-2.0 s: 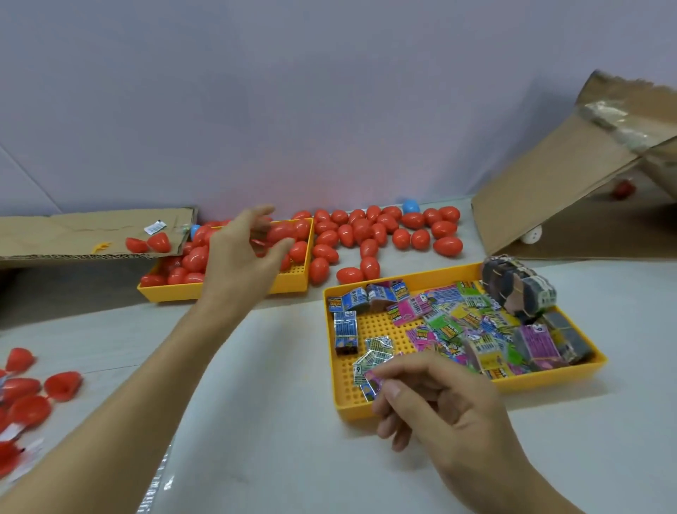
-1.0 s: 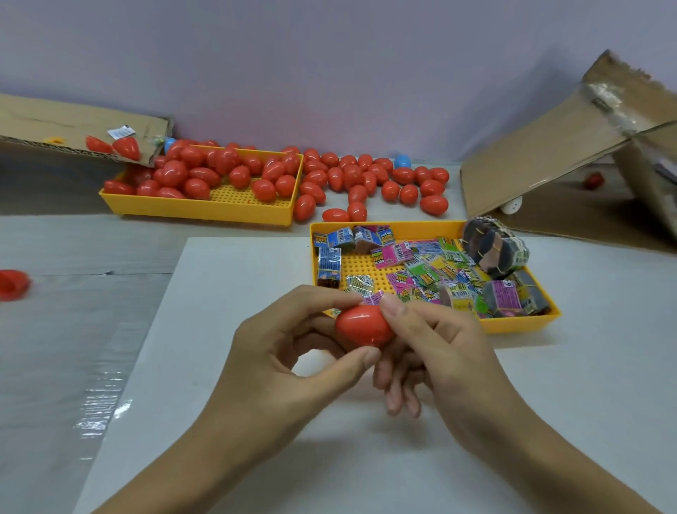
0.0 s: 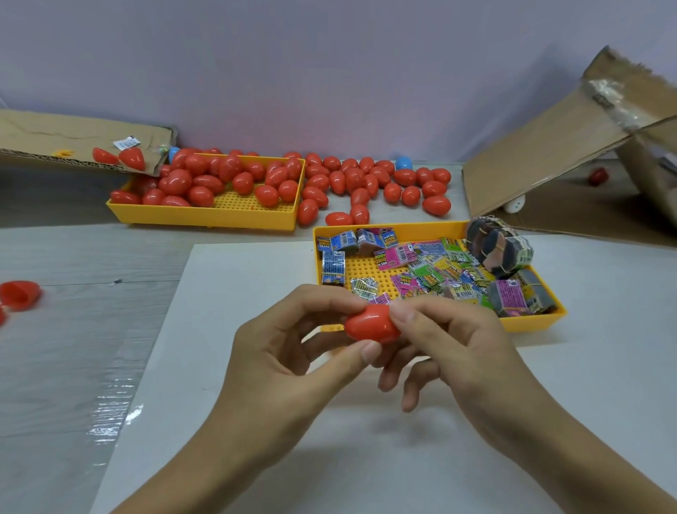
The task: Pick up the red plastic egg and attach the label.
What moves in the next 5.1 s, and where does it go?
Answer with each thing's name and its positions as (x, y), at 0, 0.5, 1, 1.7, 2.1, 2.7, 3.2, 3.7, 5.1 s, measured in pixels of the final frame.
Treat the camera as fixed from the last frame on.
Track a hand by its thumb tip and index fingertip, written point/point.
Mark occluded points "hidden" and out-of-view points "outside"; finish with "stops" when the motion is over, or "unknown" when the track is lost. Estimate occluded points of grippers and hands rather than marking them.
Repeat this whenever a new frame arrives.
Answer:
red plastic egg: (372, 324) (373, 324) (373, 342) (346, 301) (322, 294) (325, 322) (323, 333) (317, 342) (310, 329)
pink printed sleeve label: (381, 300) (381, 300) (381, 300) (381, 300) (374, 317) (378, 321) (372, 317) (373, 328) (377, 338)
left hand: (371, 346)/(364, 305) (366, 331)/(369, 299) (380, 360)/(367, 267) (357, 321)/(343, 282) (342, 309)/(326, 271) (363, 329)/(375, 312) (366, 331)/(372, 320) (370, 343)/(362, 338) (361, 335)/(360, 320)
right hand: (395, 305)/(369, 323) (360, 353)/(377, 313) (388, 313)/(367, 333) (411, 297)/(400, 281) (374, 300)/(391, 311) (402, 318)/(382, 332) (401, 320)/(382, 336) (366, 355)/(365, 316) (397, 347)/(377, 353)

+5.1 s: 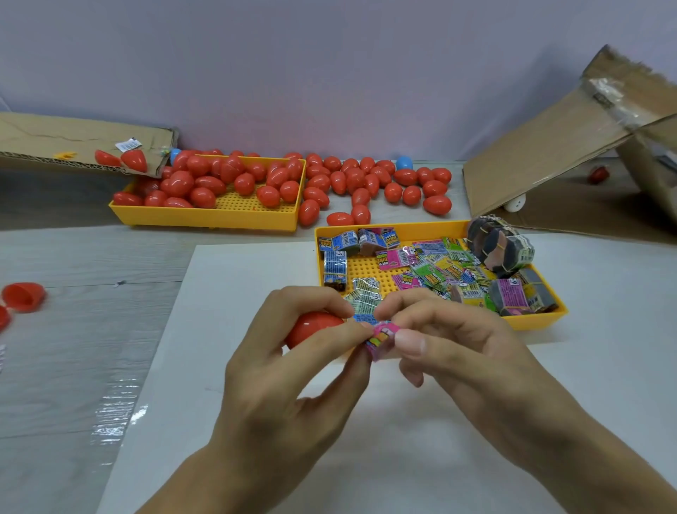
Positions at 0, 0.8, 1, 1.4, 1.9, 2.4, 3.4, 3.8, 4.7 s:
red plastic egg: (313, 329) (306, 317) (309, 316) (341, 334) (357, 330) (362, 334) (360, 326) (380, 335) (394, 342)
pink printed sleeve label: (380, 337) (375, 340) (380, 343) (408, 325) (400, 322) (396, 327) (392, 325) (404, 337) (414, 346)
left hand: (363, 334)/(362, 319) (357, 328)/(359, 318) (364, 331)/(365, 321) (362, 332)/(381, 299) (374, 346)/(378, 296) (385, 352)/(384, 291) (377, 347)/(366, 299) (389, 354)/(371, 300) (392, 362)/(392, 298)
right hand: (399, 346)/(379, 352) (391, 338)/(404, 384) (399, 335)/(377, 354) (428, 312)/(403, 332) (422, 315)/(398, 331) (406, 315)/(387, 340) (406, 313)/(394, 298) (395, 320)/(364, 319) (401, 327)/(371, 334)

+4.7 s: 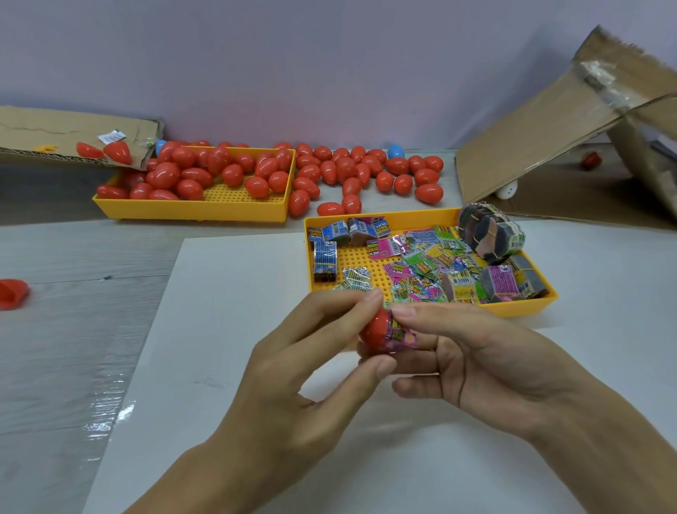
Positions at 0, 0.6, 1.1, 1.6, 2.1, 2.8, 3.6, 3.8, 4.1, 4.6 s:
red plastic egg: (382, 330) (381, 330) (383, 313) (355, 320) (374, 308) outside hidden hidden hidden hidden
pink printed sleeve label: (399, 333) (398, 334) (394, 308) (356, 315) (372, 308) outside hidden hidden hidden hidden
red plastic egg: (233, 175) (233, 175) (233, 175) (233, 175) (233, 175) (233, 175) (233, 175) (248, 181) (279, 194) (372, 232)
left hand: (380, 351)/(379, 286) (379, 348)/(377, 286) (355, 314)/(368, 279) (372, 343)/(350, 252) (370, 353)/(360, 266) (337, 302)/(333, 290) (234, 181)/(234, 167) (237, 178)/(236, 173) (227, 171)/(226, 163) (379, 260)/(372, 220)
right hand: (388, 314)/(359, 322) (388, 308)/(361, 317) (384, 324)/(395, 274) (395, 311)/(381, 271) (368, 335)/(372, 282) outside (391, 336)/(375, 333) (410, 315)/(398, 308) (420, 308)/(399, 305) (434, 286)/(418, 262)

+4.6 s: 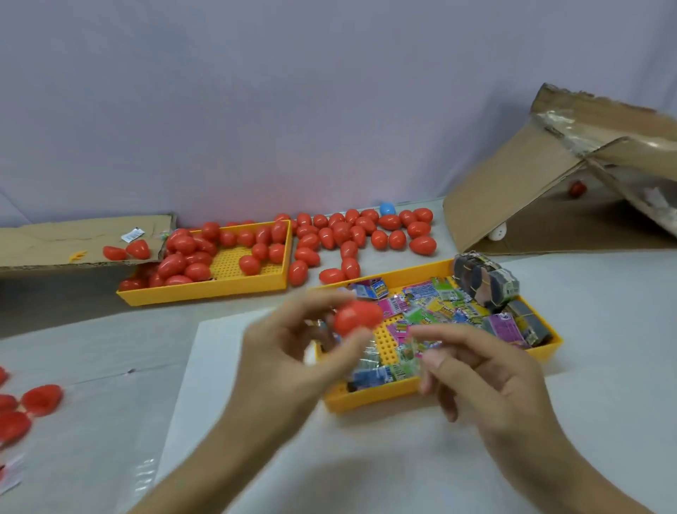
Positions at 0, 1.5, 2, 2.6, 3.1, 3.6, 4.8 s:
red plastic egg: (358, 317) (363, 422) (356, 424) (320, 422) (318, 419) (304, 420) (329, 432)
pink printed sleeve label: (392, 306) (392, 306) (392, 306) (392, 306) (392, 306) (393, 298) (376, 433)
left hand: (371, 339)/(360, 300) (368, 450)/(356, 395) (378, 452)/(358, 385) (350, 443)/(330, 387) (347, 442)/(331, 386) (329, 429)/(323, 387) (364, 442)/(381, 436)
right hand: (428, 356)/(408, 334) (394, 416)/(381, 391) (394, 404)/(388, 390) (430, 329)/(449, 337) (422, 313)/(424, 287) (389, 297)/(397, 296) (363, 433)/(379, 493)

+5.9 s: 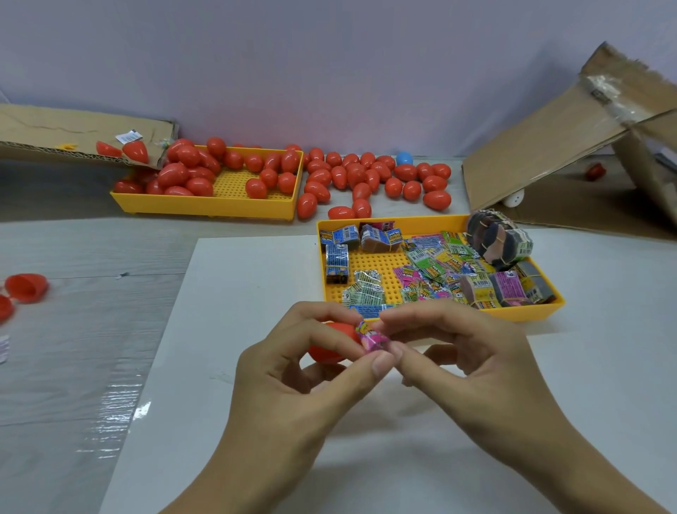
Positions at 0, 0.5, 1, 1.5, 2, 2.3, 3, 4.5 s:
red plastic egg: (334, 341) (330, 334) (342, 345) (348, 347) (359, 349) (359, 342) (360, 341) (365, 348)
pink printed sleeve label: (373, 339) (394, 342) (392, 356) (389, 353) (396, 345) (395, 352) (399, 349) (397, 361)
left hand: (391, 366)/(376, 369) (384, 351)/(377, 352) (396, 372)/(386, 366) (392, 366)/(382, 373) (394, 375)/(372, 303) (383, 365)/(389, 315) (372, 361)/(380, 316) (385, 361)/(373, 311)
right hand: (388, 346)/(377, 318) (400, 342)/(390, 333) (386, 349)/(389, 340) (398, 339)/(385, 326) (404, 330)/(388, 314) (400, 334)/(384, 323) (408, 330)/(395, 335) (396, 347)/(380, 343)

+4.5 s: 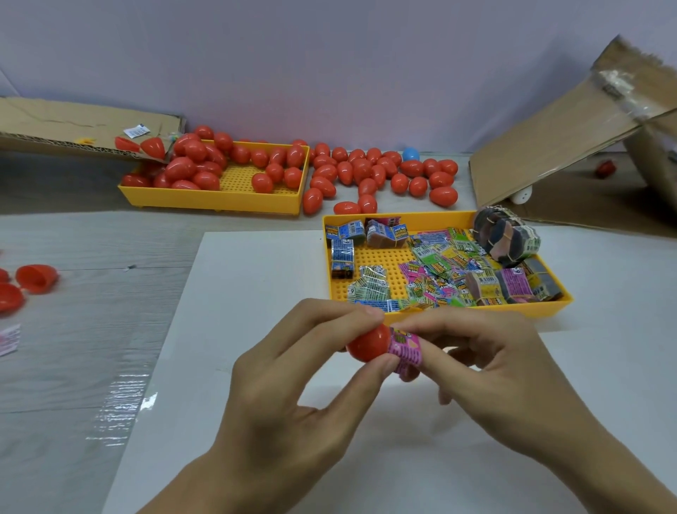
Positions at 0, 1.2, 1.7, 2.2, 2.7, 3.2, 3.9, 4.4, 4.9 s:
red plastic egg: (371, 341) (394, 347) (397, 342) (390, 339) (384, 324) (593, 122) hidden hidden hidden
pink printed sleeve label: (405, 351) (411, 353) (407, 350) (396, 338) (386, 325) (594, 124) hidden hidden hidden
red plastic egg: (262, 182) (262, 182) (262, 182) (262, 182) (262, 182) (262, 182) (262, 182) (265, 178) (319, 206)
left hand: (390, 354)/(379, 304) (392, 368)/(388, 304) (397, 362)/(389, 301) (388, 356)/(381, 318) (376, 353)/(371, 288) (367, 359)/(370, 316) (324, 290)/(326, 273) (280, 185)/(266, 175) (320, 215)/(321, 189)
right hand: (402, 341)/(385, 337) (397, 324)/(366, 336) (407, 335)/(385, 324) (378, 371)/(390, 282) (389, 351)/(392, 302) (582, 144)/(624, 97) (417, 253)/(418, 288) (345, 323)/(335, 359) (369, 296)/(353, 341)

